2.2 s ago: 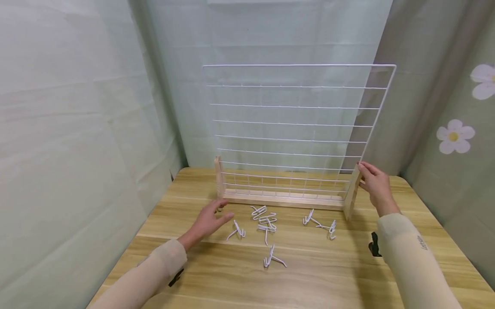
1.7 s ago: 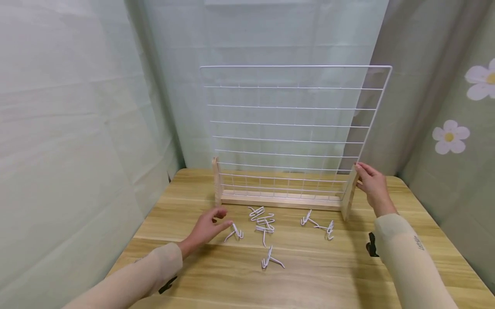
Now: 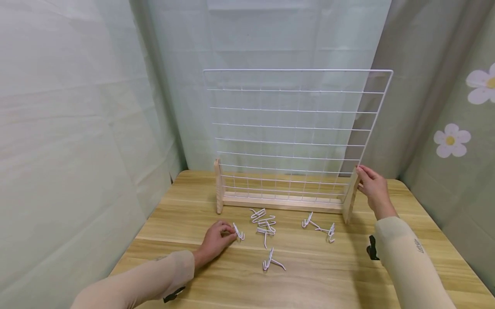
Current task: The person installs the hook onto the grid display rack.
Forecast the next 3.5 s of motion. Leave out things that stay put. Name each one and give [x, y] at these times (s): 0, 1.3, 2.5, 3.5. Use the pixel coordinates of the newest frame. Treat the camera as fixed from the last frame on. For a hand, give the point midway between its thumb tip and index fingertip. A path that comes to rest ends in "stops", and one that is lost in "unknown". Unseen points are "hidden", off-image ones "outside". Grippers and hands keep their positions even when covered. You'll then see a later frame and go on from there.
white metal hook: [237, 232] [237, 228] [233, 184] [230, 156]
left hand: [227, 236] [227, 229] [225, 187] [224, 156]

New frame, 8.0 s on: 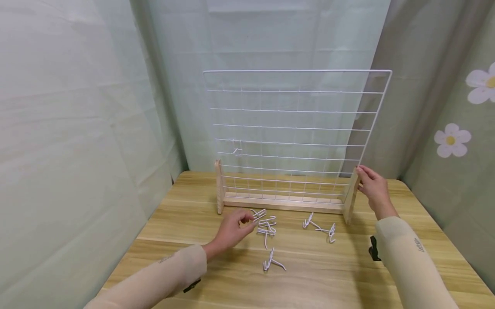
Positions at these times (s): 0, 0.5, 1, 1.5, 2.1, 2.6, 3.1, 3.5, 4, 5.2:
white metal hook: [271, 260] [271, 260] [272, 260] [273, 258] [271, 250] [271, 250] [271, 250] [272, 250] [273, 249] [268, 239]
left hand: [247, 223] [256, 249] [260, 261] [260, 259] [256, 241] [256, 241] [259, 249] [262, 251] [263, 253] [259, 243]

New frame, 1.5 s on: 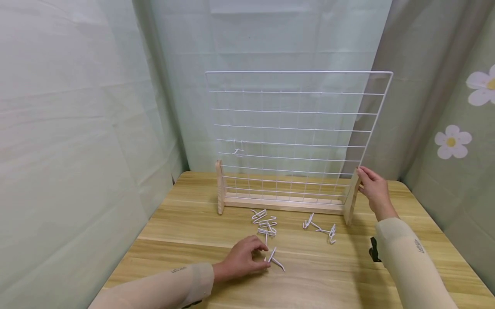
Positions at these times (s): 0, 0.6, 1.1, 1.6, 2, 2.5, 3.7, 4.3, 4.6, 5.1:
white metal hook: [274, 258] [272, 250] [272, 250] [272, 250] [273, 250] [273, 250] [268, 240] [265, 222] [263, 212] [260, 207]
left hand: [260, 260] [257, 242] [257, 242] [260, 249] [262, 252] [263, 254] [260, 243] [254, 225] [252, 216] [252, 208]

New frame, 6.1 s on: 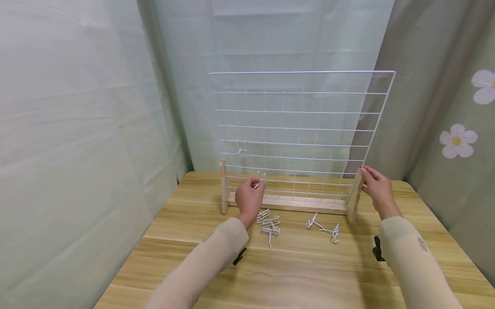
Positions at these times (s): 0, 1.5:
white metal hook: [260, 182] [254, 151]
left hand: [253, 183] [246, 153]

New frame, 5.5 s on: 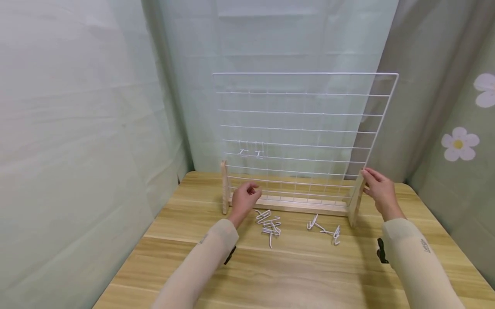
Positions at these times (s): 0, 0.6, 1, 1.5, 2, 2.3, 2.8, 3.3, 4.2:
left hand: [251, 191] [249, 196] [247, 201] [247, 207] [247, 210] [247, 212] [252, 216] stops

